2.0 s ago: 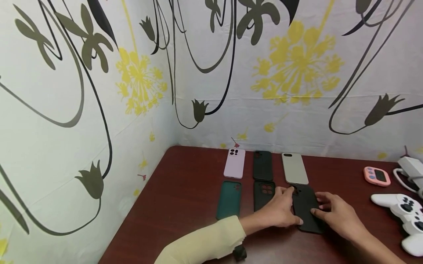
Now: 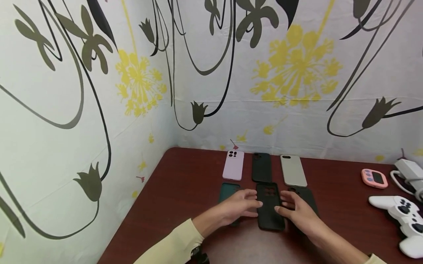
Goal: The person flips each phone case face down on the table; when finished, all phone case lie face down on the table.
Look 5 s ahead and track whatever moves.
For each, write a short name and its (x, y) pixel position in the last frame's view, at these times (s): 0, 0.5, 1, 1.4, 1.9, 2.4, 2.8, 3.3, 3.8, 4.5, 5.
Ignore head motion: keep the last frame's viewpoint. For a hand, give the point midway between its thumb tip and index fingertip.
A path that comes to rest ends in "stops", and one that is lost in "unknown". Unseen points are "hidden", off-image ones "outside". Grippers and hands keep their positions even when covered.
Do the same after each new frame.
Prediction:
dark phone case with cartoon print: (270, 206) (280, 206) (283, 205) (280, 204) (276, 204) (270, 206) (267, 206) stops
left hand: (264, 197) (272, 197) (280, 198) (281, 199) (278, 198) (264, 194) (262, 196) (260, 199) (261, 198) (260, 198) (254, 190)
right hand: (283, 197) (294, 194) (297, 190) (293, 188) (289, 190) (280, 197) (278, 200) (277, 199) (277, 199) (277, 199) (269, 194)

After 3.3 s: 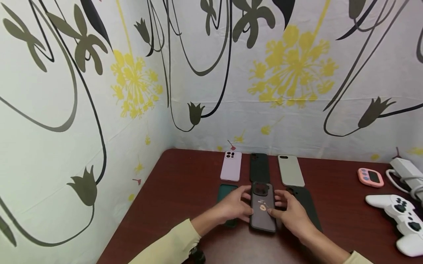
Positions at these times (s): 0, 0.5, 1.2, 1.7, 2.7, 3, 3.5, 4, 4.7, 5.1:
teal green phone case: (227, 203) (227, 203) (227, 203) (227, 203) (226, 206) (225, 206) (226, 206) (231, 206) (242, 204) (240, 202)
left hand: (258, 199) (259, 199) (259, 199) (252, 191) (222, 196) (223, 198) (227, 197) (232, 197) (244, 196) (247, 195)
right hand: (275, 199) (275, 199) (275, 200) (267, 194) (239, 204) (238, 204) (238, 204) (245, 201) (258, 196) (257, 192)

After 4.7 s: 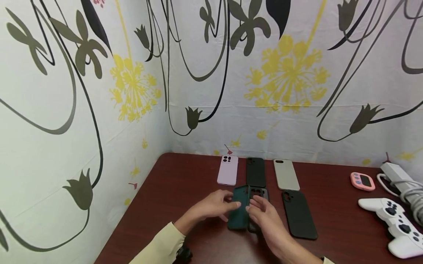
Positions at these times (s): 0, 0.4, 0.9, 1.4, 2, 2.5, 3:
teal green phone case: (239, 208) (237, 205) (233, 203) (225, 202) (222, 203) stops
left hand: (241, 199) (244, 199) (237, 195) (225, 189) (219, 192) (217, 196) (219, 198)
right hand: (254, 199) (254, 195) (244, 192) (233, 196) (230, 199) (233, 201) (233, 205)

